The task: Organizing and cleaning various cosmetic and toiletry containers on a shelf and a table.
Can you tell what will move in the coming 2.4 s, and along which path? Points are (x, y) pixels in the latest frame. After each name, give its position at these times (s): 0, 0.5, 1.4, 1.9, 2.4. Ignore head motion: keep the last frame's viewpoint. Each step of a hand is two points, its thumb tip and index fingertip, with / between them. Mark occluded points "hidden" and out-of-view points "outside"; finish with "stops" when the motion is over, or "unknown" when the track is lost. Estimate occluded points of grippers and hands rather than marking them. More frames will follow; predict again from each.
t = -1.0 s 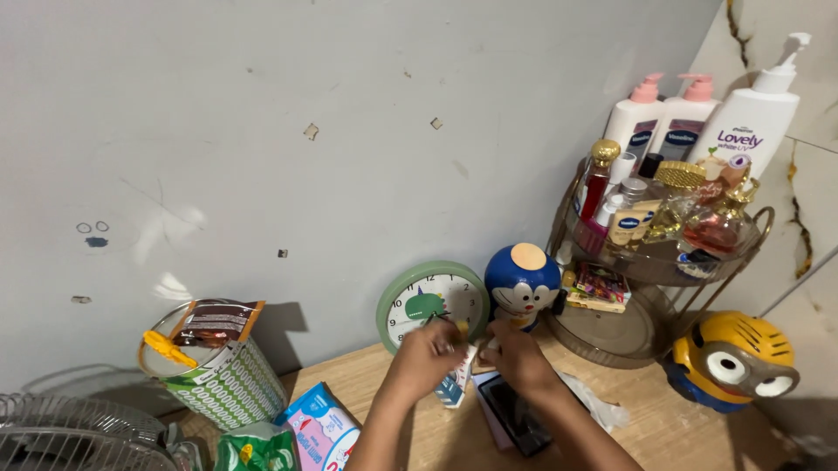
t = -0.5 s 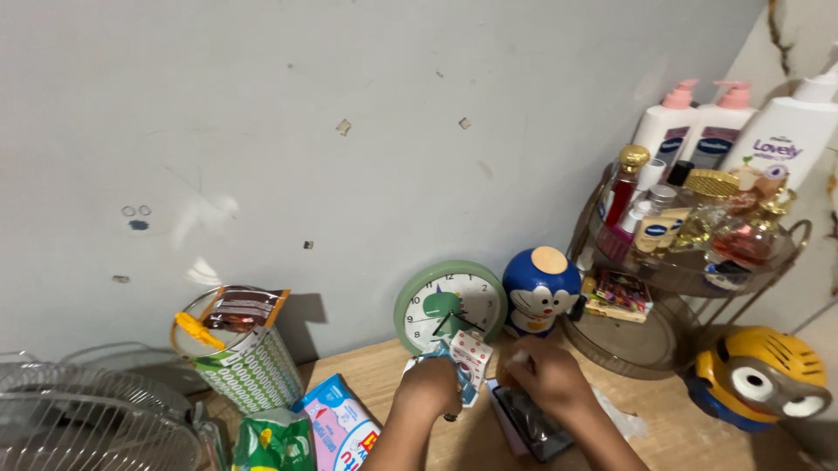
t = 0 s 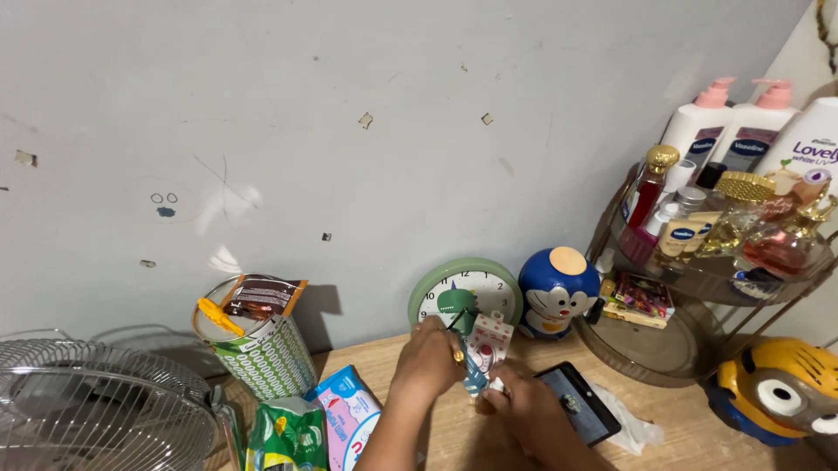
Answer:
small teal and white box: (474, 372) (475, 353) (519, 350) stops
small brown bottle with white cap: (491, 395) (496, 376) (506, 381) (493, 377) (493, 377)
small gold-capped bottle: (457, 353) (485, 353) (484, 341) hidden hidden
left hand: (460, 382)/(455, 359) (486, 372)/(486, 345) (499, 355)/(487, 339) (462, 367)/(467, 370) (469, 352)/(469, 348)
right hand: (489, 391)/(491, 373) (497, 373)/(497, 355) (498, 384)/(506, 367) unknown

